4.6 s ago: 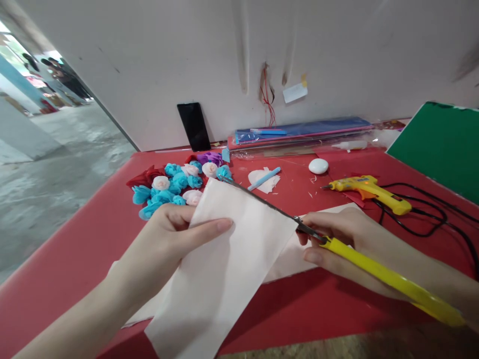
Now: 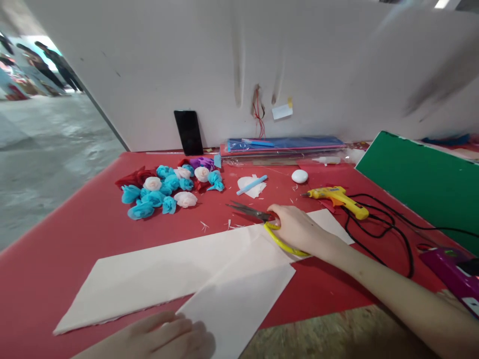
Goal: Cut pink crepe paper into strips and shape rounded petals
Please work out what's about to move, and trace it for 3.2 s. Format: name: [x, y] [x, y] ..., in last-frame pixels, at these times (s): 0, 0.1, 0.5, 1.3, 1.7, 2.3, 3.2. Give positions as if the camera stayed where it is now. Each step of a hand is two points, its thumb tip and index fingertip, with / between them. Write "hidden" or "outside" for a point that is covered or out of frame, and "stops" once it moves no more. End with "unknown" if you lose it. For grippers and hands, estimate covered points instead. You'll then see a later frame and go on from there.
scissors with red and yellow handles: [268, 220] [258, 219] [240, 213] [264, 204] [264, 204] [264, 204] [245, 214]
pale pink crepe paper strip: hidden hidden hidden [222, 233] [235, 265] [242, 262] hidden
right hand: [270, 224]/[269, 219] [261, 224]/[259, 218] [246, 217]/[241, 211] [235, 250]/[250, 264] [245, 201]/[238, 198] [253, 190]/[248, 198] [252, 214]/[237, 205]

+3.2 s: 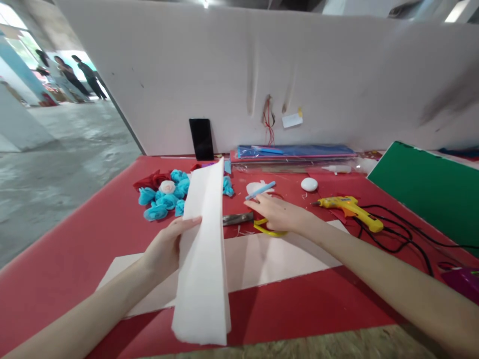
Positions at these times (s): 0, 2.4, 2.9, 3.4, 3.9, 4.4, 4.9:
scissors with red and yellow handles: [254, 220] [298, 225] [303, 220] [300, 221] [296, 222] [297, 223] [293, 231]
pale pink crepe paper strip: hidden [214, 192] [202, 198] [199, 198] [196, 197] [197, 199] [203, 209]
right hand: [261, 221]/[247, 211] [293, 250]/[260, 246] [323, 268]/[264, 232] [298, 243]/[275, 246] [295, 250]/[284, 257] [308, 267]/[296, 274] [327, 292]/[273, 266]

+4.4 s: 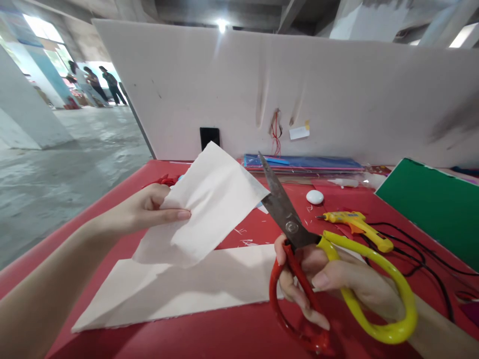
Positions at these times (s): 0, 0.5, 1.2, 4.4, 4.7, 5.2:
scissors with red and yellow handles: [304, 239] [301, 247] [302, 247] hidden [298, 250] [320, 266]
pale pink crepe paper strip: [204, 207] [210, 218] [210, 218] [201, 245] [209, 244] [225, 255]
left hand: [185, 220]/[174, 232] [189, 226]/[189, 236] [191, 227]/[185, 236] [206, 229]/[190, 237] [213, 227]/[194, 234] [230, 238]/[210, 238]
right hand: [315, 287]/[302, 294] [335, 316]/[279, 283] [286, 257]/[294, 283] unknown

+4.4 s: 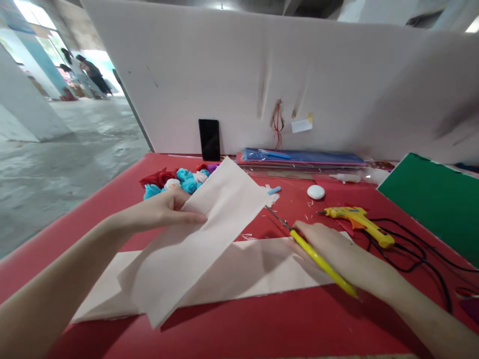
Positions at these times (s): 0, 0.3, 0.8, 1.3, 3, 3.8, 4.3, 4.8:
scissors with red and yellow handles: hidden [298, 245] [322, 264] stops
pale pink crepe paper strip: [198, 239] [206, 238] [223, 249] [232, 265] [290, 291] stops
pale pink crepe paper strip: hidden hidden [190, 247] [199, 241] outside [170, 330] [180, 312] [180, 312]
long folded stack of pale pink crepe paper: [228, 273] [228, 273] [228, 273] [228, 273] [219, 252] [217, 245] [221, 271] [231, 275]
left hand: [204, 223]/[188, 230] [211, 221]/[192, 228] [229, 232]/[208, 232] [230, 211]/[215, 225] [161, 338]/[146, 343] unknown

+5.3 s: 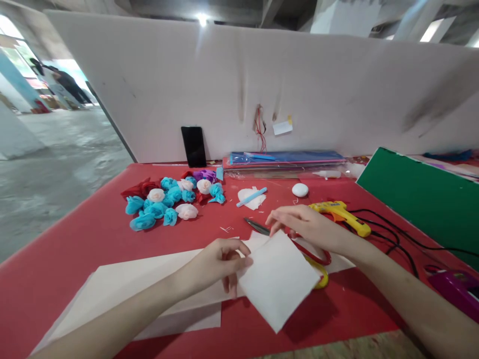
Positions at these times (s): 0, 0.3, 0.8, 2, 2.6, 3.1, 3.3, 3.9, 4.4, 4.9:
pale pink crepe paper strip: [278, 279] [256, 279] [258, 280] [232, 247] [229, 250] [227, 252] [233, 243] [245, 309] [247, 295] [233, 262]
left hand: [256, 258]/[248, 267] [237, 253]/[230, 259] [239, 258]/[234, 248] [217, 242]/[212, 244] [218, 241]/[210, 245] [217, 237]/[208, 242] [211, 226]/[210, 237] [237, 282]/[216, 305] [232, 271]/[220, 288] [221, 242]/[228, 232]
right hand: [273, 213]/[269, 230] [267, 249]/[254, 236] [271, 257]/[256, 249] [254, 236]/[251, 242] [257, 232]/[251, 245] [258, 229]/[263, 255] [264, 219]/[267, 243] [233, 285]/[237, 278] [244, 252]/[252, 258] [252, 236]/[258, 244]

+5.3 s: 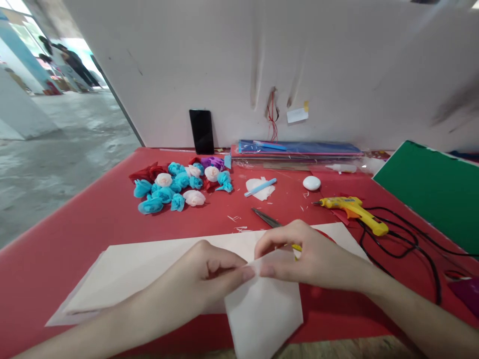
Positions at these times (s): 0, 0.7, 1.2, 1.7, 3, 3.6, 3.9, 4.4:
pale pink crepe paper strip: [263, 304] [251, 301] [263, 290] [254, 262] [258, 316] [261, 308] [252, 288] [251, 249]
left hand: [253, 271]/[218, 295] [248, 267]/[214, 286] [245, 250]/[236, 284] [243, 254]/[236, 278] [254, 284]/[225, 301] [249, 272]/[231, 292] [240, 243]/[234, 265] [240, 231]/[244, 253]
right hand: [259, 276]/[258, 272] [268, 241]/[265, 246] [271, 250]/[275, 260] [270, 224]/[255, 215] [247, 276]/[282, 280] [254, 264]/[294, 267] [256, 279]/[276, 279] [260, 230]/[259, 242]

